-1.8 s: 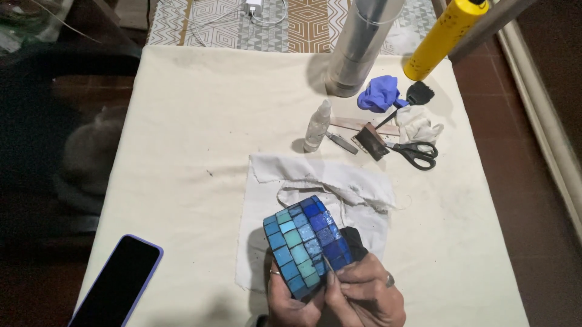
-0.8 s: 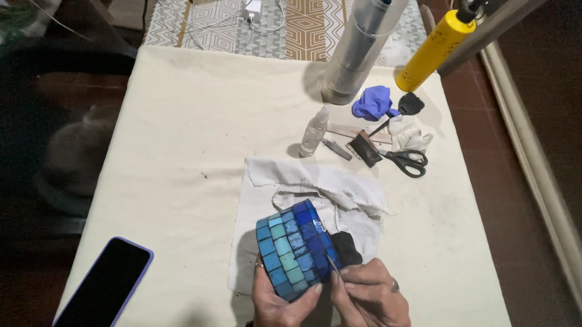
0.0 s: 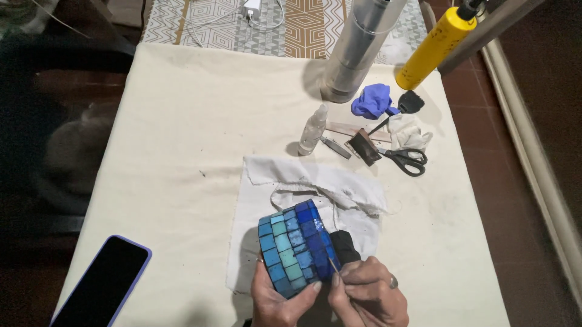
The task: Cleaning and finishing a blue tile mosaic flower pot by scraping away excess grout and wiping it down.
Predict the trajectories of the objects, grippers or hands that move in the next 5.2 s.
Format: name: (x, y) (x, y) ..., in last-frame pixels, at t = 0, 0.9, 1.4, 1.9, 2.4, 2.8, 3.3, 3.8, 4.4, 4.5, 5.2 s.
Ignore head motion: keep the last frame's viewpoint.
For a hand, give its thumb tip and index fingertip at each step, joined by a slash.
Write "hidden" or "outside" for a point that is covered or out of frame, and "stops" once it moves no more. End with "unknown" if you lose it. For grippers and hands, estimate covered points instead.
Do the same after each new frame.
blue mosaic flower pot: (297, 249) (298, 249) (301, 251) (303, 251) (310, 241) (312, 242) (312, 245) stops
thin metal rod: (347, 291) (351, 285) (358, 293) (361, 292) (350, 297) (349, 285) (348, 288) (347, 292) (346, 294) (340, 303) (338, 301)
left hand: (312, 291)/(296, 248) (313, 295)/(298, 246) (317, 297)/(298, 247) (316, 298)/(299, 245) (310, 290)/(307, 241) (313, 293)/(303, 240) (313, 299)/(299, 242) (311, 301)/(298, 243) (311, 299)/(298, 245) (316, 296)/(307, 249) (318, 300)/(307, 249)
right hand: (333, 282)/(349, 297) (338, 275)/(352, 286) (345, 280)/(360, 294) (350, 281)/(365, 297) (339, 295)/(358, 298) (333, 279)/(347, 287) (332, 288)/(347, 296) (332, 288)/(347, 297) (329, 288)/(344, 300) (324, 291)/(340, 302) (327, 294)/(339, 298)

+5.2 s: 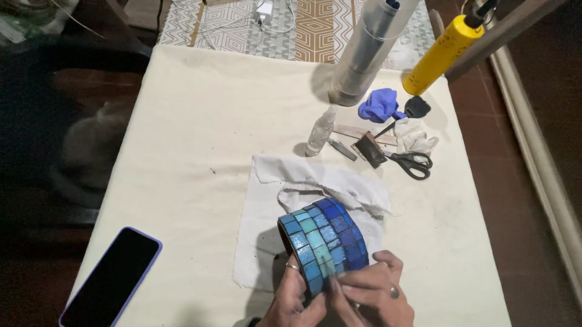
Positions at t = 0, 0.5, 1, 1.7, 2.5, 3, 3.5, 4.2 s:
blue mosaic flower pot: (322, 243) (319, 249) (319, 256) (322, 252) (320, 251) (323, 251) (322, 251) (282, 232)
thin metal rod: (344, 296) (393, 278) (368, 289) (345, 307) (340, 308) (346, 308) (345, 309) (395, 234)
left hand: (324, 295)/(314, 245) (305, 278)/(311, 237) (296, 269)/(305, 238) (291, 255)/(306, 236) (289, 253)/(305, 235) (284, 249)/(300, 232) (285, 248)/(300, 231) (265, 277)/(274, 222)
right hand: (333, 289)/(345, 292) (377, 273)/(391, 278) (351, 286)/(365, 294) (333, 294)/(351, 310) (331, 291)/(347, 309) (333, 294)/(353, 314) (334, 295)/(354, 312) (386, 257)/(404, 237)

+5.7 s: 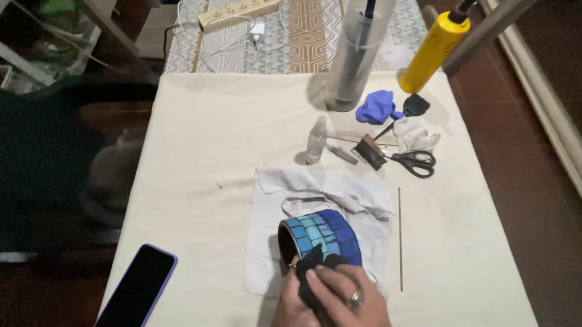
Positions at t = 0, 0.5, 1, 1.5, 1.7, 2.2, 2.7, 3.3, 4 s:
blue mosaic flower pot: (320, 241) (320, 246) (322, 246) (328, 262) (316, 260) (315, 256) (322, 257) (314, 265) (305, 262)
black rag: (318, 272) (307, 277) (308, 272) (380, 207) (396, 228) (362, 255) (384, 256) (316, 262) (304, 250)
left hand: (308, 285)/(311, 263) (315, 293)/(318, 270) (309, 289)/(317, 266) (331, 313)/(323, 265) (323, 303)/(312, 252) (290, 283)/(310, 242) (342, 308)/(336, 280) (331, 314)/(332, 280) (319, 306)/(323, 284)
right hand: (308, 292)/(302, 274) (308, 299)/(299, 274) (312, 287)/(303, 265) (381, 193)/(378, 176) (406, 208)/(399, 193) (349, 264)/(345, 230) (386, 248)/(379, 218) (321, 249)/(315, 231) (310, 234)/(303, 219)

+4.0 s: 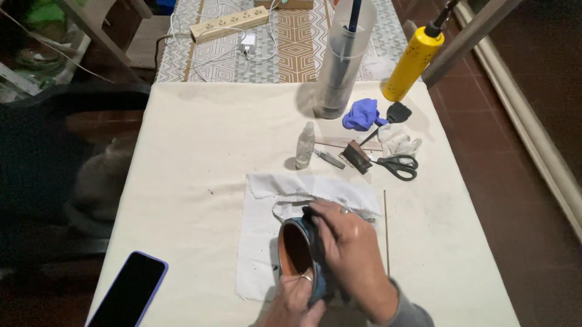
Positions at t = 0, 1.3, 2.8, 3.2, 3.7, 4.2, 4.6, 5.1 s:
blue mosaic flower pot: (307, 258) (273, 246) (289, 223) (290, 228) (294, 224) (278, 220) (265, 226) (267, 235)
black rag: (315, 232) (378, 257) stops
small clear spray bottle: (305, 146) (344, 181) (339, 248) (338, 249) (346, 258) (360, 141) (337, 156) (296, 173)
left hand: (320, 301)/(324, 280) (205, 272)/(273, 213) (204, 252)/(284, 196) (201, 244)/(285, 197) (208, 240)/(283, 197) (216, 241)/(264, 205) (207, 248)/(245, 207) (201, 259)/(228, 237)
right hand: (314, 229)/(308, 214) (341, 179)/(359, 125) (332, 259)/(328, 213) (331, 266)/(328, 217) (342, 270)/(336, 226) (354, 158)/(376, 106) (341, 170)/(366, 116) (302, 181)/(290, 165)

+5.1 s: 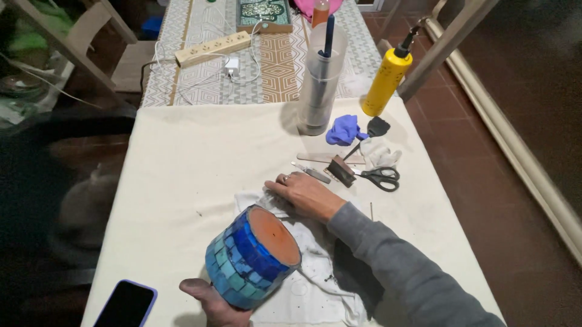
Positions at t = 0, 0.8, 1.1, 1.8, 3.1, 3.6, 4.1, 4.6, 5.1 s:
blue mosaic flower pot: (252, 257) (253, 259) (272, 259) (277, 250) (285, 259) (275, 264) (277, 259) (285, 261) (280, 263)
thin metal rod: (371, 212) (371, 212) (371, 212) (371, 212) (371, 212) (371, 246) (416, 254) (329, 264) (173, 214)
black rag: (356, 268) (356, 268) (356, 268) (292, 262) (355, 278) (316, 308) stops
small clear spray bottle: (276, 193) (287, 169) stops
left hand: (185, 288)/(213, 262) (194, 284)/(229, 245) (248, 289)/(254, 263) (284, 288)/(289, 279) (284, 289)/(294, 267) (271, 294)/(270, 289) (275, 277)/(283, 267) (286, 287)/(295, 277) (285, 299)/(288, 273)
right hand: (282, 200)/(270, 186) (297, 192)/(304, 149) (359, 270)/(360, 246) (292, 277)/(290, 260) (362, 283)/(358, 259) (369, 274)/(381, 279) (441, 283)/(450, 258) (389, 275)/(375, 267) (311, 293)/(321, 290)

